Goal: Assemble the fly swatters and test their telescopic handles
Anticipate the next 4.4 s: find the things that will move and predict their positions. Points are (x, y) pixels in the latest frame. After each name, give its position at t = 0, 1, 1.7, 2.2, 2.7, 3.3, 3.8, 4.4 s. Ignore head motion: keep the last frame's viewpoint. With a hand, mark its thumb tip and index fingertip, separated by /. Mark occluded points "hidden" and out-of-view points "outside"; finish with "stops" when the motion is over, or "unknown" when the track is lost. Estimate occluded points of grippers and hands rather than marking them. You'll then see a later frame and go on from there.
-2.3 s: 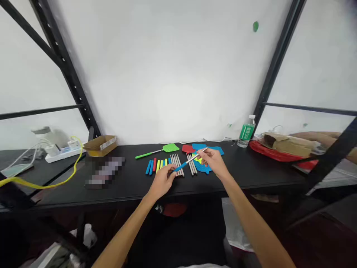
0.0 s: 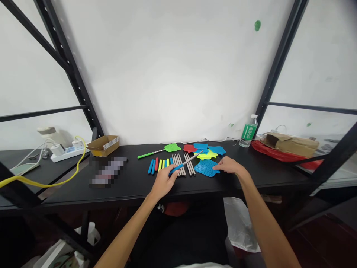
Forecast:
metal rod with blue grip: (186, 162) (186, 162) (187, 162) (186, 163) (185, 163) (183, 162) (183, 161) (155, 151)
blue swatter head: hidden (218, 145) (212, 142) (212, 142) (211, 143) (209, 143) (209, 143) (175, 143)
left hand: (179, 170)/(181, 170) (179, 170)/(182, 168) (179, 170)/(181, 168) (179, 170)/(181, 168) (179, 170)/(180, 167) (178, 169)/(179, 166) (178, 169)/(179, 165) (148, 153)/(148, 152)

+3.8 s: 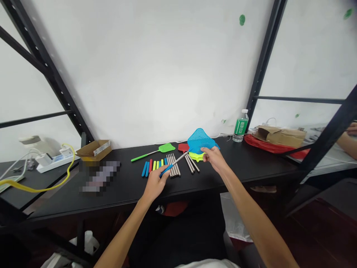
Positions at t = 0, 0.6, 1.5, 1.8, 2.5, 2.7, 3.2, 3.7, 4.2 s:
metal rod with blue grip: (175, 162) (146, 154) (144, 161) stops
blue swatter head: (200, 141) (166, 144) (167, 148) stops
blue handle grip: (144, 169) (144, 169) (145, 166) (144, 168) (168, 165) (177, 169) (178, 171) (178, 170) (171, 170)
telescopic metal rod: hidden (195, 161) (192, 160) (194, 161) (205, 147) (204, 147) (197, 152) (190, 154) (183, 160)
left hand: (170, 170)/(172, 165) (140, 156)/(141, 154) (145, 170)/(143, 169) (143, 172)/(143, 167) (160, 171)/(164, 166) (172, 176)/(175, 171) (174, 177)/(177, 173) (174, 177)/(176, 173) (169, 174)/(174, 170)
right hand: (200, 148)/(203, 151) (197, 151)/(195, 152) (196, 166)/(197, 169) (196, 163)/(202, 167) (203, 147)/(200, 148) (203, 144)/(199, 149) (194, 147)/(190, 156) (182, 159)/(180, 164) (181, 158)/(178, 162)

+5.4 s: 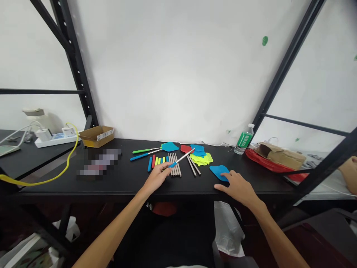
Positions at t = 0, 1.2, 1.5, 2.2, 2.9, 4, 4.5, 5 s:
blue swatter head: (220, 172) (211, 146) (207, 150) (207, 148) (208, 144) (208, 144) (207, 146) (205, 147)
right hand: (218, 182)/(222, 177) (221, 148)/(217, 145) (212, 156)/(218, 142) (213, 149)/(213, 149) (210, 150)/(214, 149) (211, 150)/(217, 142) (210, 152)/(215, 144) (209, 154)/(213, 145)

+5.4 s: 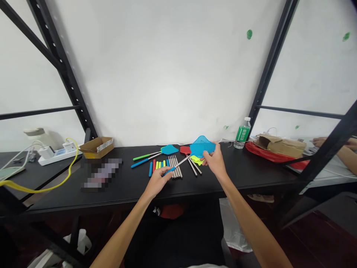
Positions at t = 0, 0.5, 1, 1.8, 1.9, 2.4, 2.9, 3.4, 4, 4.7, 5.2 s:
blue swatter head: (202, 147) (166, 143) (168, 152) (165, 152) stops
blue handle grip: (170, 170) (141, 162) (142, 167) (135, 170) stops
blue handle grip: (151, 169) (151, 169) (151, 169) (151, 169) (151, 167) (150, 165) (182, 170) stops
telescopic metal rod: (182, 161) (152, 154) (153, 159) (150, 161) stops
telescopic metal rod: (196, 167) (196, 167) (196, 167) (194, 164) (195, 163) (203, 153) (201, 150) (198, 151) (195, 153) (192, 156) (193, 156)
left hand: (173, 171)/(175, 170) (143, 163)/(143, 160) (142, 168)/(143, 165) (149, 167)/(147, 168) (151, 168)/(148, 171) (147, 171)/(145, 171) (180, 176)/(181, 172) (181, 178)/(183, 174) stops
right hand: (205, 153)/(209, 142) (197, 158)/(201, 145) (200, 165)/(199, 161) (199, 169)/(200, 172) (198, 168)/(200, 171) (197, 159)/(200, 155) (197, 152)/(196, 153) (194, 154)/(193, 155) (189, 161)/(189, 160) (192, 156)/(189, 157) (191, 157)/(191, 161)

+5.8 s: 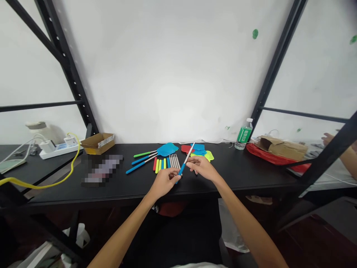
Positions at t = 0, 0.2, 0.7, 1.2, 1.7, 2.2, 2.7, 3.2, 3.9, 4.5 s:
blue handle grip: (182, 169) (182, 170) (182, 171) (181, 172) (172, 173) stops
telescopic metal rod: (190, 153) (191, 154) (194, 156) (191, 160) (182, 162) stops
right hand: (188, 163)/(186, 163) (187, 161)/(185, 159) (190, 156)/(190, 158) (186, 160)/(187, 162) (189, 162)/(189, 161) (194, 151)/(198, 146) (194, 152)/(198, 147) (195, 152)/(196, 150) (198, 149)/(198, 148) (210, 146)/(209, 145)

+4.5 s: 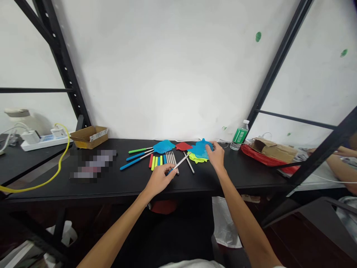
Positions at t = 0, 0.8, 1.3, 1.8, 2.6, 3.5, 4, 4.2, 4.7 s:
blue swatter head: (202, 149) (199, 157) (209, 155) (215, 156) (204, 153) stops
blue handle grip: (170, 172) (163, 167) (161, 165) (164, 164) (165, 166) stops
telescopic metal rod: (182, 160) (175, 154) (175, 158) (177, 159) (179, 160) stops
left hand: (177, 169)/(178, 172) (169, 163)/(173, 163) (166, 163)/(167, 162) (167, 165)/(169, 162) stops
right hand: (208, 145)/(207, 144) (202, 157)/(200, 152) (211, 157)/(210, 150) (215, 153)/(215, 148) (208, 149)/(207, 140) (207, 149)/(207, 140) (203, 151)/(206, 140) stops

